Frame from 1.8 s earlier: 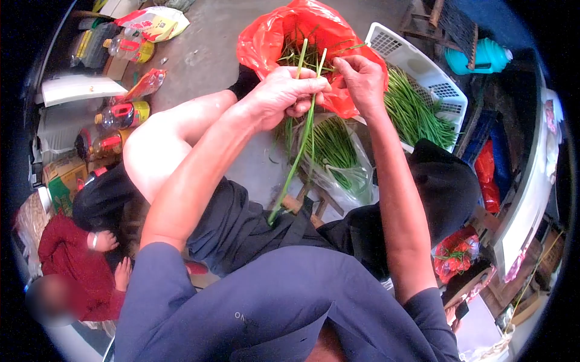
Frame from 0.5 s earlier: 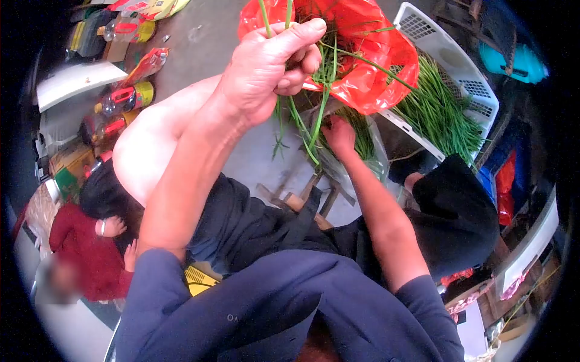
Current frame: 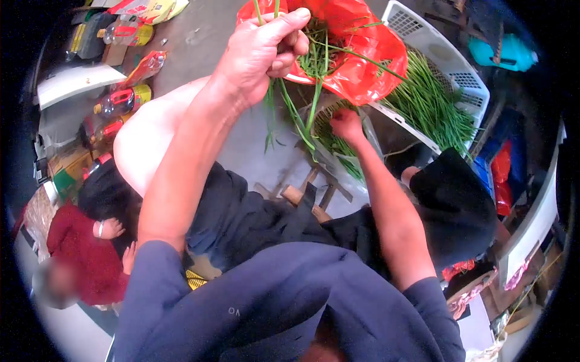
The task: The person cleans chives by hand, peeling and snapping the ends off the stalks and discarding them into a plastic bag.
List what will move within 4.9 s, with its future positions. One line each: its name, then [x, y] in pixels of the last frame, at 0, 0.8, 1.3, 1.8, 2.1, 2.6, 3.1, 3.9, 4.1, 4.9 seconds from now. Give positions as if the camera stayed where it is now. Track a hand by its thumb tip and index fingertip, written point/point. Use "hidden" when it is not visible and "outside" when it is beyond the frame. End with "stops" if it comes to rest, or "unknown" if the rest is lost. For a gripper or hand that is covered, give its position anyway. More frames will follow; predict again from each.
bunch of green chives: [275, 72] [308, 127] [321, 128] [319, 128] [317, 124] [314, 119] [309, 112] [246, 61] [236, 57] [229, 67]
single chive stalk: hidden [358, 145] [342, 164] [341, 167] [331, 162] [327, 156] [324, 140] [233, 78] [202, 126] hidden
left hand: [304, 13]/[289, 39] [361, 127]/[358, 123] [362, 126]/[357, 123] [359, 122]/[354, 121] [355, 120]/[349, 119] [352, 116]/[345, 109] [351, 97]/[343, 92] outside/[285, 1] outside outside/[242, 2]
right hand: [333, 121]/[334, 121] [381, 106]/[380, 102] [375, 104]/[371, 105] [366, 106]/[360, 112] [366, 105]/[365, 116] [383, 95]/[377, 103] [377, 52]/[367, 57] [356, 83]/[353, 87] [325, 113]/[330, 112] [323, 84]/[325, 82]

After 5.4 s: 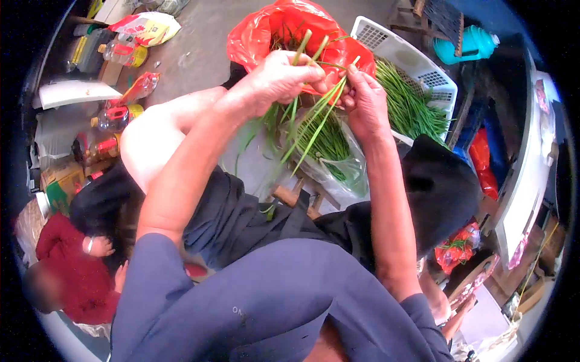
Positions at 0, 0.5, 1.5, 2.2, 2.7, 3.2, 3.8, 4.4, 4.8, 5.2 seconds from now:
bunch of green chives: [281, 98] [288, 108] [279, 106] [276, 100] [286, 96] [281, 72] [276, 66] [278, 67] [274, 75] [270, 98]
single chive stalk: [319, 118] [301, 125] [284, 129] [282, 111] hidden hidden hidden hidden hidden hidden
left hand: [324, 71]/[321, 77] [328, 84]/[326, 90] [315, 81]/[313, 87] [304, 68]/[307, 74] [297, 46]/[311, 63] [288, 25]/[308, 41] [285, 27]/[304, 45] [285, 27]/[305, 46] [289, 31]/[302, 46] [307, 62]/[309, 66]
right hand: [351, 68]/[345, 75] [350, 67]/[336, 76] [333, 62]/[328, 78] [346, 44]/[338, 53] [338, 61]/[334, 77] [330, 129]/[332, 132] [332, 118]/[337, 117] [329, 115]/[335, 116] [327, 122]/[332, 122] [330, 109]/[334, 113]

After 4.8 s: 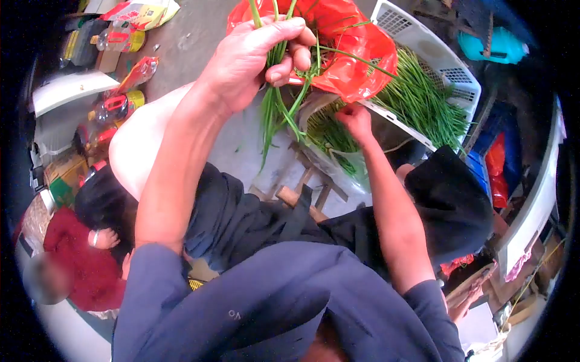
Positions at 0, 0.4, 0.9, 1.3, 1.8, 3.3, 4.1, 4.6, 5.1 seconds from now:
bunch of green chives: [275, 80] [271, 105] [296, 127] [300, 117] [294, 106] [284, 97] [284, 95] [289, 97] [290, 97]
single chive stalk: hidden [341, 138] [336, 143] [335, 129] [318, 118] [308, 105] [295, 113] [291, 124] [287, 125]
left hand: [295, 21]/[312, 41] [318, 62]/[320, 66] [357, 111]/[355, 104] [350, 98]/[345, 95] [338, 79]/[334, 79] [323, 57]/[316, 65] [317, 55]/[321, 66] stops
right hand: [339, 114]/[344, 113] [344, 112]/[347, 116] [374, 81]/[367, 88] [364, 63]/[355, 75] [346, 55]/[339, 70] [329, 33]/[330, 49] [350, 21]/[338, 33] [331, 31]/[335, 48] [362, 22]/[355, 34]

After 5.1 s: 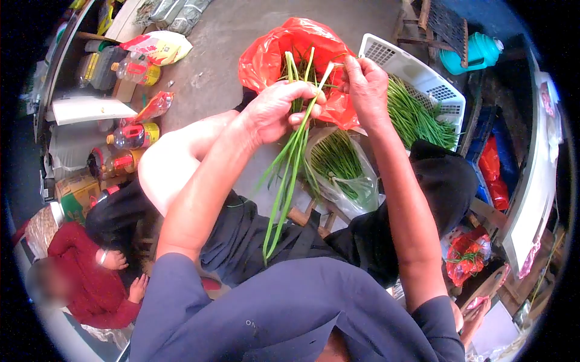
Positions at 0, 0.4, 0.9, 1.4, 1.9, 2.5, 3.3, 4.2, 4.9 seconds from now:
bunch of green chives: [296, 122] [299, 117] [281, 121] [286, 114] [286, 110] [284, 128] [308, 150] [305, 146] [309, 141]
single chive stalk: hidden hidden hidden hidden hidden [336, 159] [344, 164] [325, 166] [315, 160]
left hand: [314, 89]/[319, 98] [310, 79]/[319, 90] [289, 58]/[287, 73] [297, 64]/[291, 83] [299, 66]/[293, 84] [308, 77]/[304, 92] [350, 128]/[347, 130] [342, 117]/[339, 125] [337, 111]/[345, 119]
right hand: [347, 58]/[344, 69] [332, 71]/[331, 69] [342, 143]/[348, 144] [346, 144]/[350, 142] [341, 133]/[348, 131] [334, 141]/[333, 140] [363, 104]/[358, 105] [355, 99]/[351, 115] [369, 84]/[360, 92]

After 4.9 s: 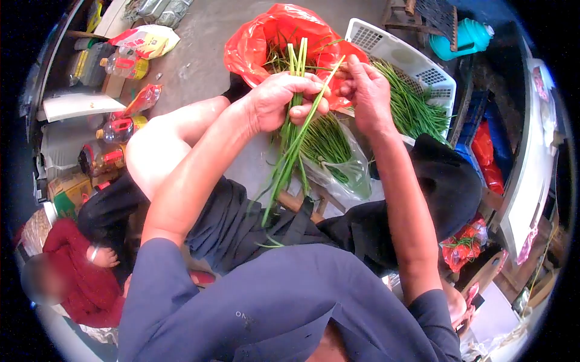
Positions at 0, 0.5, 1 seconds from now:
right hand: [352, 59]/[343, 68] [325, 68]/[330, 80] [340, 56]/[334, 66]

